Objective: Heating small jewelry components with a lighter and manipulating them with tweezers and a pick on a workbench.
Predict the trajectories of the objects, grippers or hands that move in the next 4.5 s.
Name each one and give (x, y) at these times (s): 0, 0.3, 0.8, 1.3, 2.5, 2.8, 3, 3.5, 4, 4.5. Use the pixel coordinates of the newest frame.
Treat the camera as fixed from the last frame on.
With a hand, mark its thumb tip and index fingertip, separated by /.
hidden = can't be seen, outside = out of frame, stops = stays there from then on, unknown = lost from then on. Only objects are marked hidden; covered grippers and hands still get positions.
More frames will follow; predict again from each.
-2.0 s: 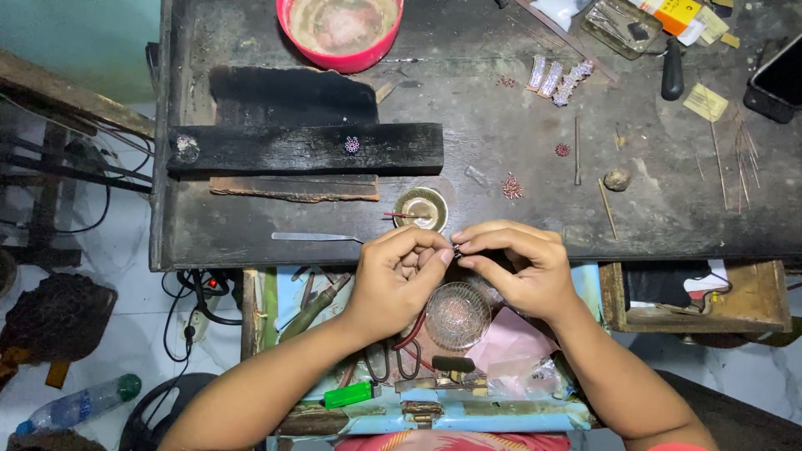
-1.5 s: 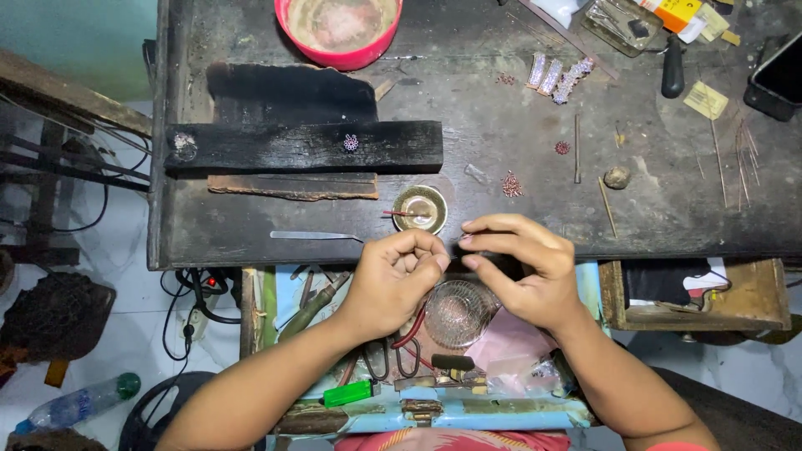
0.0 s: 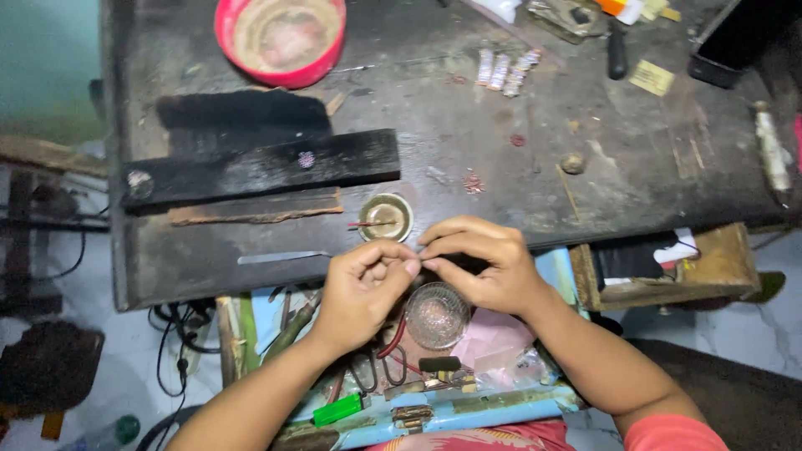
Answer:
small jeweled ornament: (420, 257) (418, 255) hidden hidden hidden hidden hidden (405, 262) (402, 268) (403, 274)
left hand: (413, 266)/(417, 260) (407, 263)/(411, 263) (368, 242)/(372, 240) (371, 240)/(375, 236) (383, 246)/(386, 239) (392, 252)/(398, 247) (393, 260)/(401, 252) (393, 270)/(400, 270) (396, 276)/(401, 274) (399, 285)/(403, 281)
right hand: (428, 259)/(426, 259) (433, 261)/(431, 256) (453, 242)/(449, 233) (546, 124)/(540, 124) (572, 75)/(566, 75) (461, 188)/(451, 187) (424, 245)/(410, 233) (415, 265)/(410, 255) (407, 265)/(407, 268) (410, 269)/(408, 276)

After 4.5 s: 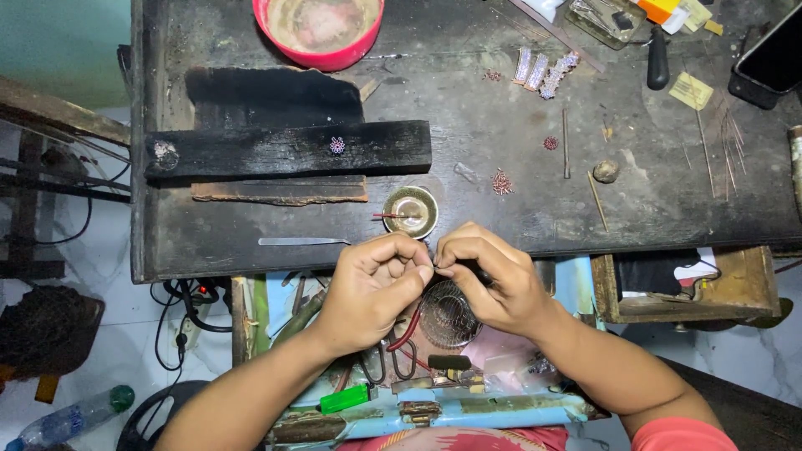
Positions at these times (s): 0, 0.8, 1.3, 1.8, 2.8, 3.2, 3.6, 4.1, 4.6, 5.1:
small jeweled ornament: (435, 264) (436, 260) hidden hidden (441, 259) (440, 259) (451, 251) (435, 254) stops
left hand: (428, 275)/(433, 272) (423, 271)/(430, 268) (417, 244)/(421, 236) (426, 246)/(430, 240) (429, 256)/(429, 258) stops
right hand: (444, 260)/(440, 267) (449, 254)/(447, 255) (468, 236)/(461, 234) (454, 241)/(451, 231) (437, 266)/(447, 256) (436, 265)/(446, 257) (442, 258)/(446, 248) (443, 251)/(441, 251) (444, 253)/(443, 255) (445, 255)/(447, 262)

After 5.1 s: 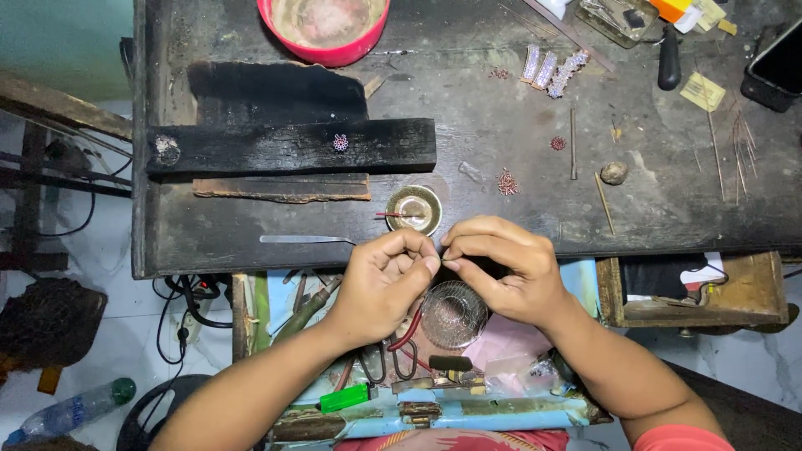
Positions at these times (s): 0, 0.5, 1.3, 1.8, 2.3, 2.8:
small jeweled ornament: (442, 258) hidden hidden (447, 256) (456, 248) (441, 260)
left hand: (434, 261)/(438, 257) (429, 258)/(435, 256) (429, 243)/(434, 238) (437, 257)/(438, 250) (430, 257)/(433, 256) (434, 267)/(438, 264)
right hand: (451, 255)/(453, 262) (452, 253)/(452, 253) (471, 227)/(468, 220) (444, 261)/(448, 251) (450, 254)/(454, 245) (449, 256)/(448, 258)

